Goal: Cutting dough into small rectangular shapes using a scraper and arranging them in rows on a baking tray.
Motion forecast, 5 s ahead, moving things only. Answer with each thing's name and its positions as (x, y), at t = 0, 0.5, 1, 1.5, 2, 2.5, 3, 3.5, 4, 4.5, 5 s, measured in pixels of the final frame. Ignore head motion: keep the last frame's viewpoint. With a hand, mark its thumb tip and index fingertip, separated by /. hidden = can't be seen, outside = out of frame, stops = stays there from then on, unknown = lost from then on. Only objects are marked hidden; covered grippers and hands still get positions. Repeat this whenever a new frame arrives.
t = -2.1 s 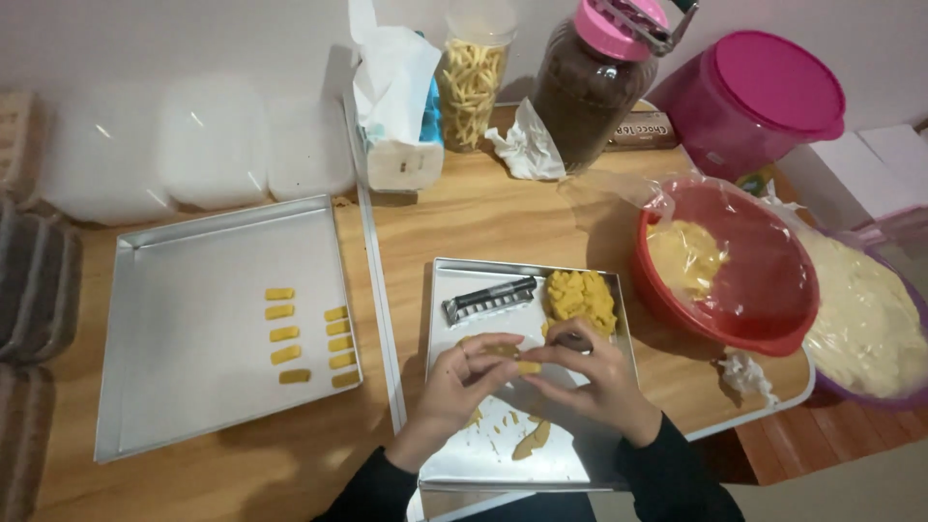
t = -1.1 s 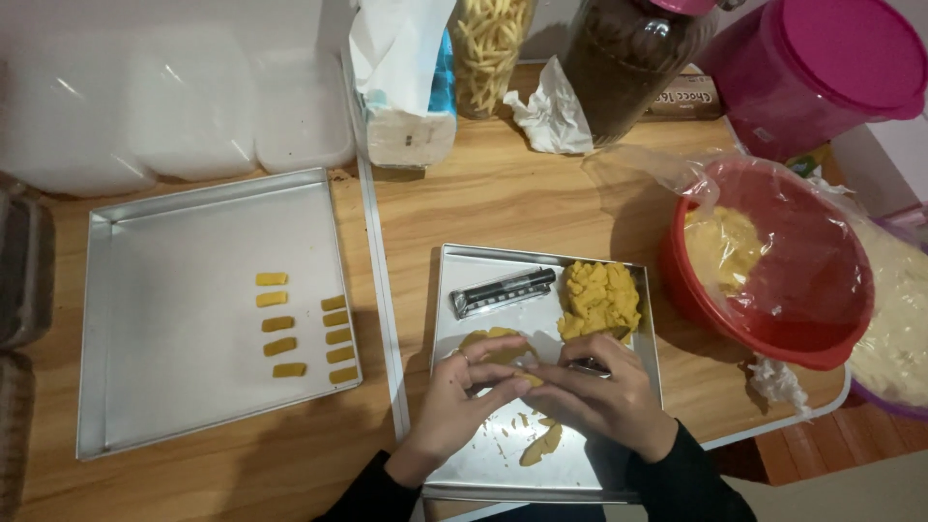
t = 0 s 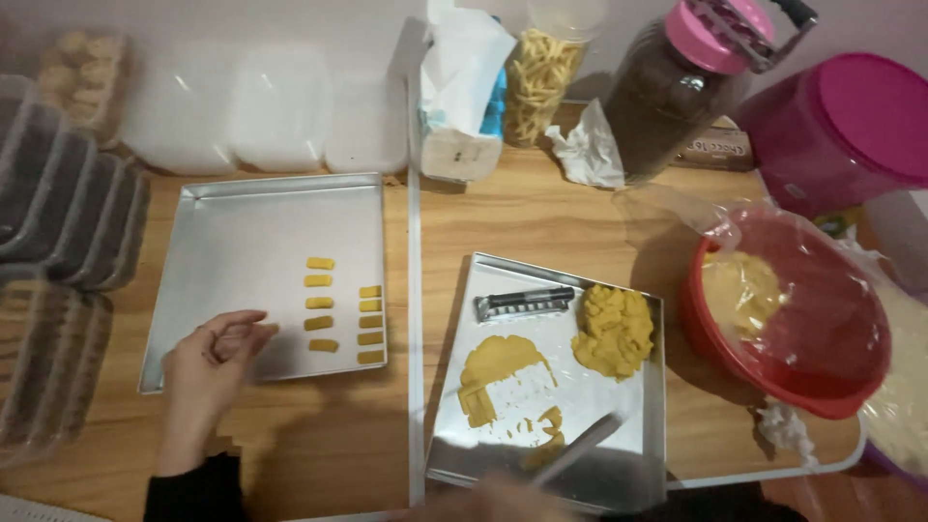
metal spoon: (568, 455) (563, 501) outside (566, 460) (518, 487) (516, 485) (514, 480) stops
left hand: (258, 335)/(264, 318) (274, 333)/(274, 324) (276, 311)/(273, 301) (467, 418)/(476, 398) (452, 441)/(481, 403) (448, 440)/(480, 401) (444, 441)/(479, 399) (441, 443)/(480, 397) (438, 447)/(476, 391) stops

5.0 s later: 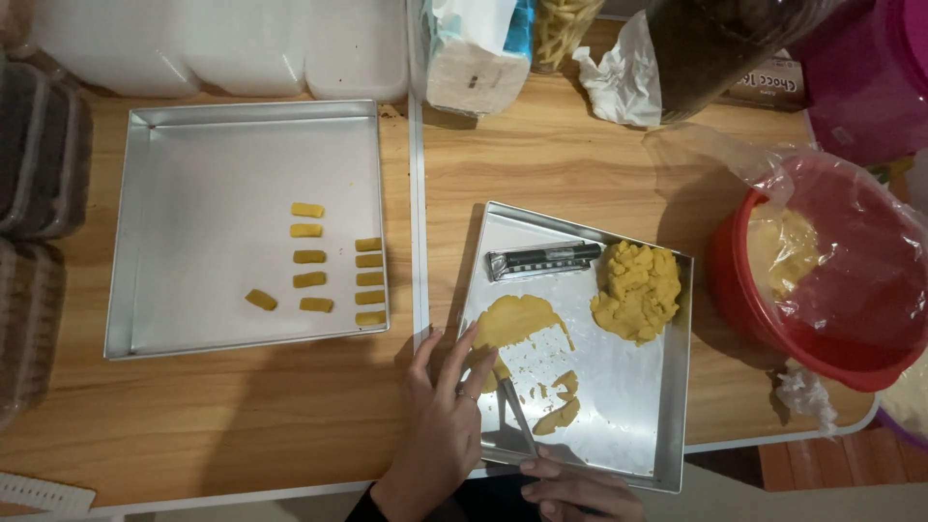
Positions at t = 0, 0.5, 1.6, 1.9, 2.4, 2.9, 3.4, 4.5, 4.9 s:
small rectangular dough piece: (500, 368) (498, 364) (504, 363) (507, 350) (506, 348) (573, 365) (613, 360) (607, 372) (501, 334)
metal spoon: (532, 445) (529, 438) (528, 436) (531, 432) (545, 439) (706, 444) (635, 442) (673, 393) (718, 392)
left hand: (458, 411)/(496, 354) (457, 409)/(495, 354) (458, 406)/(489, 347) (465, 402)/(496, 349) (507, 372)/(505, 355) (569, 369)/(571, 351) (620, 368)/(633, 365) (606, 385)/(616, 355) (512, 329)/(516, 308)
right hand: (542, 499)/(521, 491) (533, 484)/(518, 482) (515, 478)/(516, 446) (536, 495)/(519, 478) (558, 488)/(535, 482) (654, 442)/(684, 420) (569, 431)/(633, 346) (607, 388)/(618, 359) (658, 381)/(688, 352)

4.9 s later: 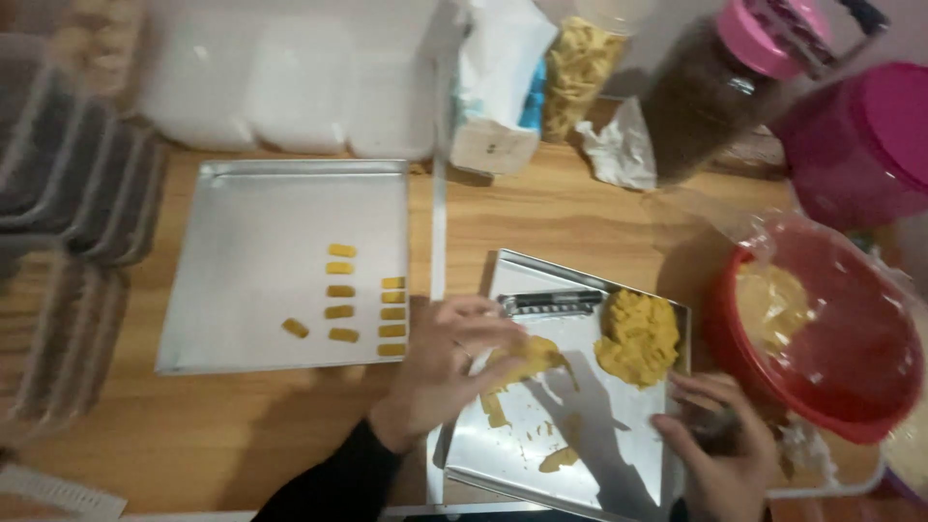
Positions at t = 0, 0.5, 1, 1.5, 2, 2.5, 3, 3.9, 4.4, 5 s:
small rectangular dough piece: (510, 362) (282, 291) (294, 290) stops
metal spoon: (710, 428) (709, 439) (681, 474) (574, 464) (565, 475) (554, 482) (552, 490) (548, 493) (548, 494) (553, 503)
left hand: (520, 359)/(525, 339) (284, 294)/(279, 284) (300, 290)/(287, 259) (496, 405)/(501, 383) (461, 421)/(504, 401) (457, 434)/(508, 403) (460, 429)/(506, 403) (461, 419)/(498, 390) stops
right hand: (655, 417)/(682, 390) (764, 455)/(805, 442) (727, 496)/(746, 495) outside/(583, 485) outside/(601, 518) outside/(571, 515) outside/(558, 506) outside/(543, 513) outside outside

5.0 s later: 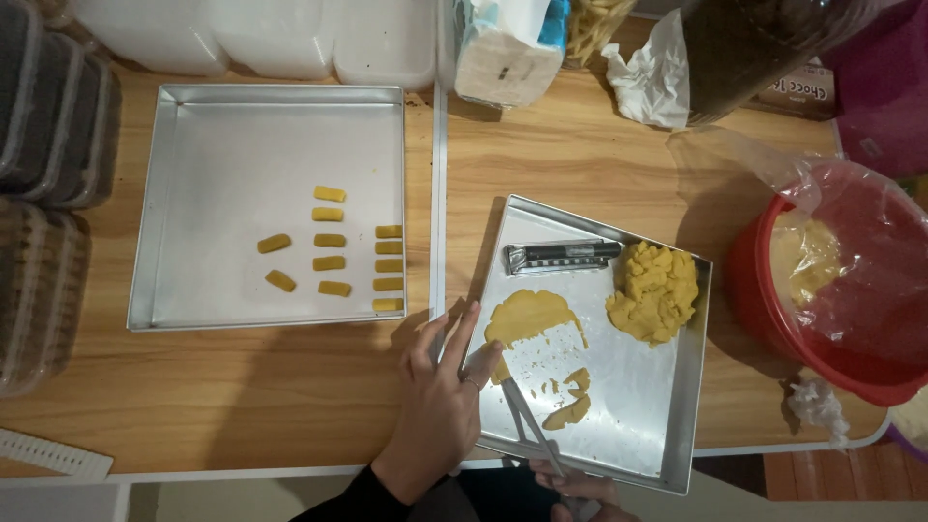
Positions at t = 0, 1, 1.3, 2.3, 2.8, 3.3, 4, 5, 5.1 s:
small rectangular dough piece: (499, 370) (499, 370) (499, 370) (499, 363) (509, 376) (528, 396) (525, 401) (283, 268) (233, 258)
metal spoon: (548, 449) (549, 445) (549, 444) (549, 437) (569, 432) (618, 413) (617, 413) (649, 413) (667, 411)
left hand: (460, 383)/(500, 347) (455, 391)/(500, 338) (454, 390)/(499, 343) (452, 391)/(491, 336) (487, 390)/(504, 348) (543, 415)/(549, 389) (535, 421)/(542, 387) (292, 278)/(283, 253) (249, 261)/(237, 242)
right hand: (557, 488)/(534, 475) (557, 482)/(588, 519) (558, 481)/(580, 506) (552, 468)/(581, 496) (655, 472)/(585, 459) (656, 438)/(672, 426) (650, 437)/(666, 420) (734, 438)/(712, 424) (742, 456)/(725, 433)

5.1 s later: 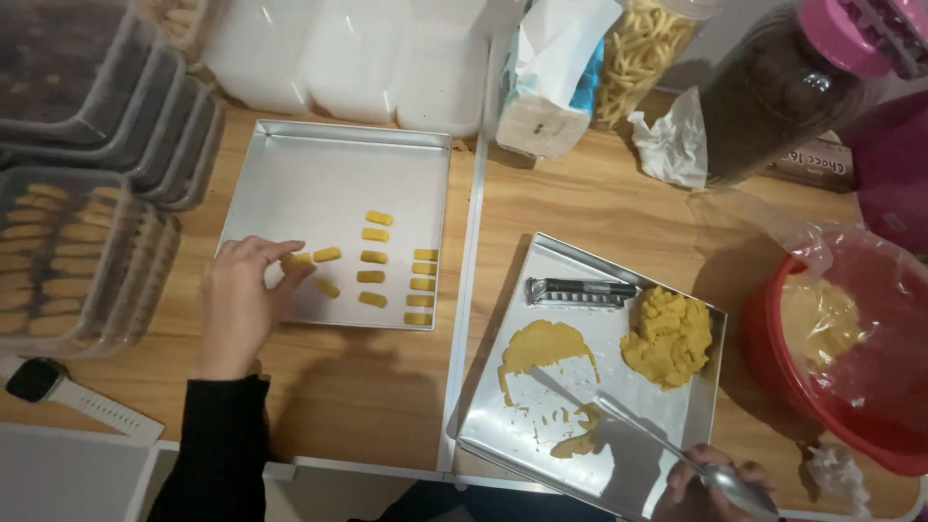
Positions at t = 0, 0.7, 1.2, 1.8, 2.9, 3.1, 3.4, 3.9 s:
metal spoon: (682, 455) (699, 463) (698, 452) (704, 460) (663, 432) stops
black and metal dough cutter: (580, 293) (580, 293) (580, 293) (580, 293) (573, 289) (575, 290) (580, 309) (546, 333)
left hand: (309, 266)/(302, 249) (307, 248)/(296, 225) (507, 271)/(513, 257) (548, 311)/(557, 271) (525, 313)/(548, 275) (525, 312)/(549, 273) (528, 300)/(547, 279) (535, 348)/(533, 331)
right hand: (754, 503)/(737, 477) (722, 491)/(745, 479) (727, 474)/(741, 474) (776, 493)/(792, 488) (610, 301)/(601, 277) (617, 293)/(603, 278) (621, 306)/(602, 297) (598, 338)/(577, 326)

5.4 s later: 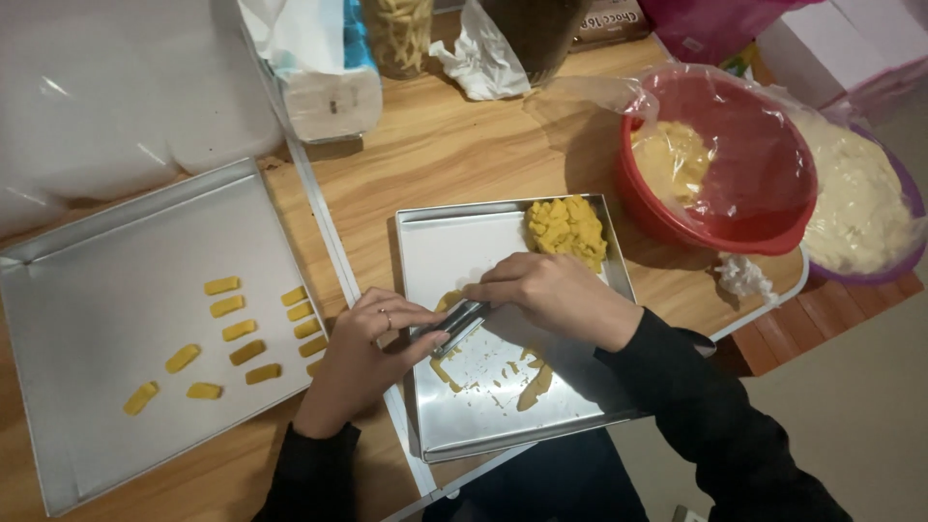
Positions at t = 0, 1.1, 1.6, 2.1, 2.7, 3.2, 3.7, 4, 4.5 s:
left hand: (443, 339)/(445, 319) (445, 332)/(448, 304) (444, 334)/(447, 320) (448, 338)/(448, 328) (448, 338)/(442, 337) (452, 339)/(448, 337) (449, 345)/(445, 343) (451, 339)/(441, 337) (433, 295)/(432, 285)
right hand: (488, 297)/(474, 300) (496, 298)/(482, 287) (495, 300)/(484, 291) (495, 301)/(484, 295) (495, 304)/(486, 299) (494, 300)/(486, 298) (495, 299)/(488, 303) (494, 301)/(484, 300) (470, 270)/(460, 251)

